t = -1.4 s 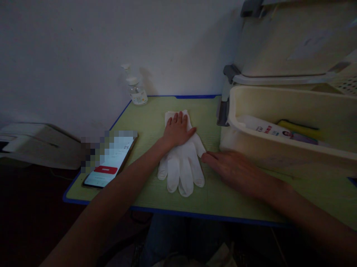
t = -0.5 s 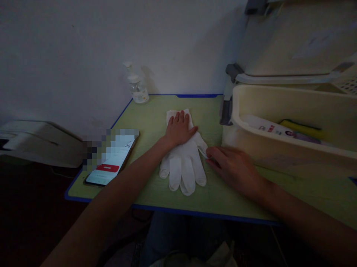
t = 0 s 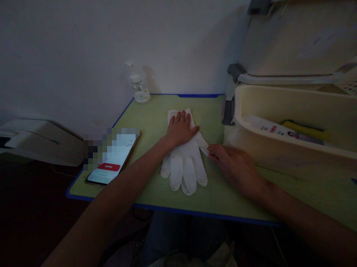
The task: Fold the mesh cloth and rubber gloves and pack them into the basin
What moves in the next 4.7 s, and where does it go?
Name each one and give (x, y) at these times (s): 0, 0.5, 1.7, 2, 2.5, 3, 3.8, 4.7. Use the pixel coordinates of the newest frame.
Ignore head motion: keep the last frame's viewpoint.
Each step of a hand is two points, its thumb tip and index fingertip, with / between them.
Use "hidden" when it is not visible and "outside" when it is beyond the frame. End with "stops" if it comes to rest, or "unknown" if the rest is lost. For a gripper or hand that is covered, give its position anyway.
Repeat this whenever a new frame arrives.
right hand: (215, 154)/(207, 151) (218, 159)/(213, 166) (216, 148)/(212, 149) (216, 151)/(209, 151) (217, 154)/(211, 156) (216, 156)/(213, 157) (218, 158)/(213, 162) (208, 163)/(211, 165)

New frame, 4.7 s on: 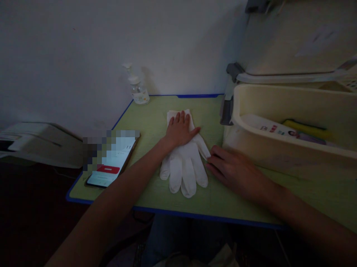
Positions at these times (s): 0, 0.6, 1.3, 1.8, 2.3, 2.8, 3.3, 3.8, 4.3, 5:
white rubber gloves: (184, 153) (184, 153) (184, 151) (185, 151) (184, 146) (185, 145) (184, 149) stops
right hand: (208, 164)/(211, 166) (195, 169)/(189, 152) (190, 191)/(177, 170) (189, 176)/(175, 168) (180, 171)/(168, 157) (180, 172)/(168, 157) (180, 185)/(163, 170) (179, 192)/(164, 183) (176, 191)/(165, 186) (177, 194)/(165, 190)

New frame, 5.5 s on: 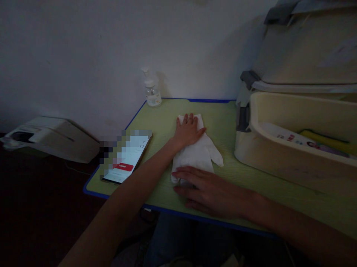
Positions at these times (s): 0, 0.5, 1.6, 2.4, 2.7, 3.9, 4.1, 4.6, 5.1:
left hand: (205, 127)/(196, 117) (205, 127)/(196, 117) (205, 128)/(197, 117) (205, 128)/(196, 117) (205, 128)/(196, 117) (207, 129)/(199, 116) (205, 127)/(198, 112) (197, 117)/(209, 118) (197, 124)/(200, 122)
right hand: (185, 202)/(175, 189) (184, 207)/(171, 185) (194, 199)/(192, 194) (186, 193)/(190, 198) (186, 198)/(193, 204) (215, 160)/(204, 150) (218, 161)/(209, 152) (222, 162)/(213, 157) (225, 161)/(215, 159)

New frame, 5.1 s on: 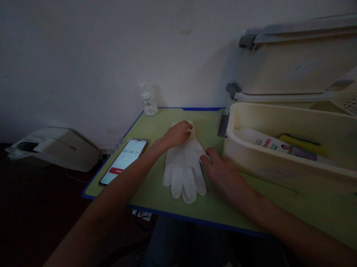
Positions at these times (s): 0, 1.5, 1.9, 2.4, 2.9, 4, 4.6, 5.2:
white rubber gloves: (184, 158) (184, 158) (181, 158) (178, 158) stops
left hand: (188, 131)/(191, 129) (187, 133)/(190, 136) (184, 133)/(188, 134) (181, 131)/(182, 135) (182, 140)/(180, 134) (183, 154)/(187, 126) (178, 157)/(184, 128) (179, 157)/(184, 129)
right hand: (212, 164)/(203, 163) (201, 161)/(196, 163) (196, 165)/(185, 160) (192, 172)/(173, 164) (198, 168)/(182, 163) (191, 174)/(181, 172) (195, 175)/(185, 176) (184, 196)/(180, 195)

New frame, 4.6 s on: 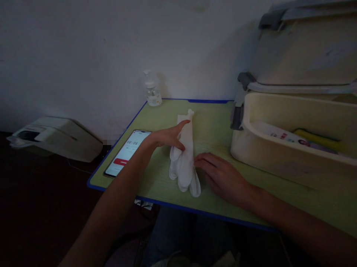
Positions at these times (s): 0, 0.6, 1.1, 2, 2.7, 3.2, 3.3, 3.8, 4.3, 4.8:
right hand: (204, 169)/(193, 169) (194, 190)/(189, 189) (198, 188)/(200, 192) (195, 197)/(198, 199) (194, 184)/(194, 184) (200, 183)/(191, 188) (198, 184)/(192, 187) (195, 189)/(196, 191) (195, 189)/(197, 193) (192, 197)/(195, 199)

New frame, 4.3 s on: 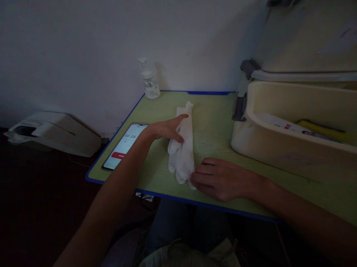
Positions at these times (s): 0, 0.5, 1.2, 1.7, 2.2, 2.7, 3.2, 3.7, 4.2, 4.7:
left hand: (185, 143)/(189, 115) (184, 143)/(188, 115) (183, 143)/(189, 116) (183, 142)/(190, 114) (182, 141)/(186, 116) (178, 144)/(183, 119) (178, 148)/(180, 122) (175, 159)/(172, 135) (178, 171)/(169, 147) (185, 180)/(179, 169)
right hand: (195, 182)/(196, 185) (191, 189)/(195, 191) (188, 183)/(186, 185) (190, 176)/(190, 166) (189, 176)/(184, 161) (189, 176)/(183, 163) (189, 176)/(186, 165) (189, 177)/(182, 163) (189, 177)/(186, 168) (189, 177)/(182, 166)

